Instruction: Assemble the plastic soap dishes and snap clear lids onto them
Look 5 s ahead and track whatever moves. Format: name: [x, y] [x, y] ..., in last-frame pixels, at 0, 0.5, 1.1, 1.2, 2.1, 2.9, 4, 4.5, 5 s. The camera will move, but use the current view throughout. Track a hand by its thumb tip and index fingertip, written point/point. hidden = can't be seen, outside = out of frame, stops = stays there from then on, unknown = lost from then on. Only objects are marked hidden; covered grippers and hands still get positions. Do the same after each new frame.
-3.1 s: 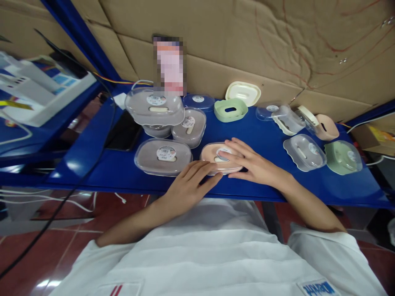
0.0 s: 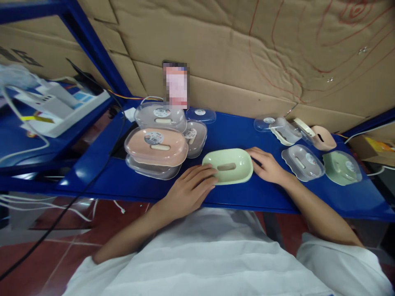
green slotted soap tray: [228, 166] [220, 172] [217, 168] [218, 167] [218, 167] [218, 168] [217, 166] [229, 148] [249, 126]
cream soap dish base: [230, 181] [217, 189] [218, 171] [218, 169] [218, 168] [218, 169] hidden hidden hidden
clear lid with sticker: [265, 124] [265, 124] [265, 124] [265, 124] [253, 130] [238, 141] [217, 161] [230, 144] [249, 122]
left hand: [211, 185]/[218, 181] [215, 192]/[220, 184] [217, 193]/[217, 183] [214, 188]/[215, 183] [213, 187]/[216, 182] [212, 186]/[216, 182] [208, 179]/[214, 167] [210, 180]/[215, 164] [210, 182]/[214, 172]
right hand: [248, 159]/[236, 155] [228, 190]/[219, 174] [230, 182]/[218, 175] [236, 164]/[227, 152] [249, 144]/[250, 127] [253, 141]/[255, 131] [231, 178]/[220, 169] [239, 159]/[232, 147] [212, 126]/[209, 114]

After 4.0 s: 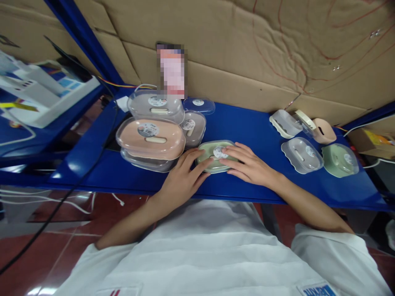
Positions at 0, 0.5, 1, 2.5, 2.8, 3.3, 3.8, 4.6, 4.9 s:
green slotted soap tray: [216, 159] [228, 140] [249, 117] stops
clear lid with sticker: [217, 154] [229, 136] [250, 114] stops
clear lid with sticker: [199, 105] [199, 105] [204, 108] [229, 180] [222, 172] [222, 163] [217, 159] [213, 151] [212, 153]
light grey slotted soap tray: [287, 123] [287, 123] [287, 123] [287, 123] [287, 123] [287, 123] [238, 133] [236, 165] [241, 174]
cream soap dish base: [279, 129] [279, 129] [279, 129] [279, 129] [271, 134] [247, 167] [241, 163] [232, 180] [236, 189]
left hand: [207, 172]/[213, 160] [209, 173]/[214, 157] [209, 175]/[213, 165] [215, 194]/[224, 179] [213, 186]/[215, 172] [210, 177]/[213, 158] [207, 172]/[208, 158] [206, 166]/[204, 151] [206, 168]/[209, 154]
right hand: [230, 171]/[220, 162] [238, 152]/[231, 140] [210, 118]/[207, 105] [258, 137]/[252, 135] [263, 144]/[266, 143] [258, 185]/[251, 179] [246, 145]/[243, 140] [246, 182]/[242, 175] [251, 194]/[246, 186]

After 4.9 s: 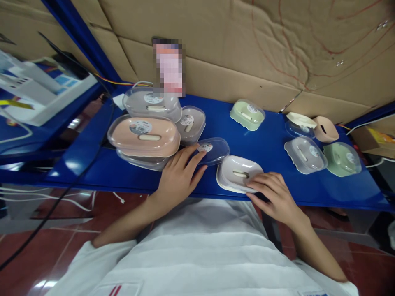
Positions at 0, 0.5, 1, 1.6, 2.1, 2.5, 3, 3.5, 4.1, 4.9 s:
large pink lidded soap dish: [144, 136] [144, 136] [144, 136] [144, 136] [144, 136] [144, 136] [144, 136] [144, 136] [143, 138] [175, 125]
green slotted soap tray: [248, 115] [248, 115] [248, 115] [248, 115] [248, 115] [248, 115] [248, 115] [248, 117] [237, 164] [227, 126]
clear lid with sticker: [248, 111] [248, 111] [248, 111] [248, 111] [248, 111] [248, 111] [248, 111] [250, 112] [238, 160] [227, 121]
clear lid with sticker: [210, 151] [210, 148] [210, 148] [227, 145] [225, 161] [224, 166] [224, 157] [228, 102] stops
light grey slotted soap tray: [239, 173] [227, 177] [225, 178] [225, 176] [224, 170] [224, 172] [222, 162] [228, 107] stops
cream soap dish base: [235, 188] [227, 193] [225, 179] [224, 176] hidden hidden hidden hidden hidden hidden
small grey lidded soap dish: [305, 155] [305, 155] [305, 155] [305, 155] [305, 155] [305, 155] [305, 155] [305, 155] [305, 155] [296, 150]
large grey lidded soap dish: [144, 161] [144, 161] [144, 161] [144, 161] [144, 161] [144, 161] [144, 161] [144, 161] [150, 162] [170, 148]
left hand: [203, 167]/[206, 153] [215, 198]/[225, 183] [213, 194]/[213, 192] [211, 193]/[213, 192] [211, 188]/[219, 178] [211, 186]/[216, 181] [208, 187]/[216, 185] [185, 194]/[191, 194] [151, 163]/[123, 130] [193, 163]/[191, 138]
right hand: [249, 194]/[244, 186] [238, 197]/[234, 185] [238, 198]/[229, 187] [235, 156]/[227, 144] [239, 178]/[238, 160] [237, 187]/[232, 175] [237, 178]/[228, 163] [252, 126]/[254, 115] [250, 179]/[241, 165] [283, 142]/[295, 130]

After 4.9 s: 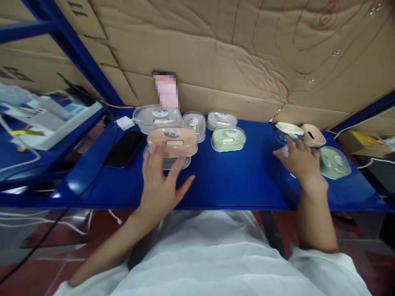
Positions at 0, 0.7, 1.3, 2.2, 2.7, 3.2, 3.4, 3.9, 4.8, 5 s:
cream soap dish base: [289, 128] [289, 128] [262, 163] [214, 179] [213, 180] [210, 192] [210, 192] [211, 191] hidden hidden
clear lid with sticker: [288, 136] [288, 136] [288, 136] [288, 136] [288, 136] [288, 136] [288, 136] [288, 136] [239, 160] [239, 159]
pink slotted soap tray: [313, 136] [313, 136] [313, 136] [311, 135] [277, 153] [213, 173] [212, 175] [211, 176] [209, 181] [208, 182]
small grey lidded soap dish: [288, 156] [252, 132] stops
left hand: [190, 175]/[186, 152] [202, 193]/[209, 179] [202, 195]/[210, 181] [202, 196]/[204, 191] [201, 196]/[203, 190] [202, 195]/[210, 180] [202, 194]/[206, 183] [201, 193]/[205, 187] [198, 196]/[203, 191] [199, 196]/[204, 191]
right hand: [274, 149]/[284, 137] [254, 129]/[253, 120] [257, 171]/[255, 166] [284, 140]/[293, 131] [277, 160]/[277, 155] [222, 189]/[210, 177] [222, 197]/[215, 181] [226, 195]/[215, 184] [243, 178]/[240, 161] [246, 174]/[243, 159]

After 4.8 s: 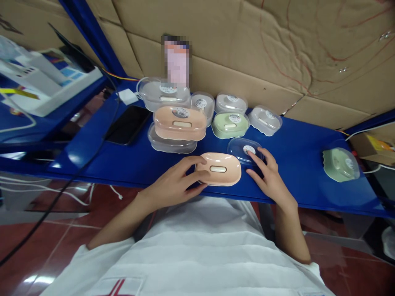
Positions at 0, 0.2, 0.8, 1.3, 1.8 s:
clear lid with sticker: [246, 151] [246, 150] [221, 165] [216, 167] [217, 166]
right hand: [248, 170]/[247, 152] [252, 166]/[251, 150] [236, 180]/[232, 164] [228, 185]/[225, 168] [228, 186]/[225, 169]

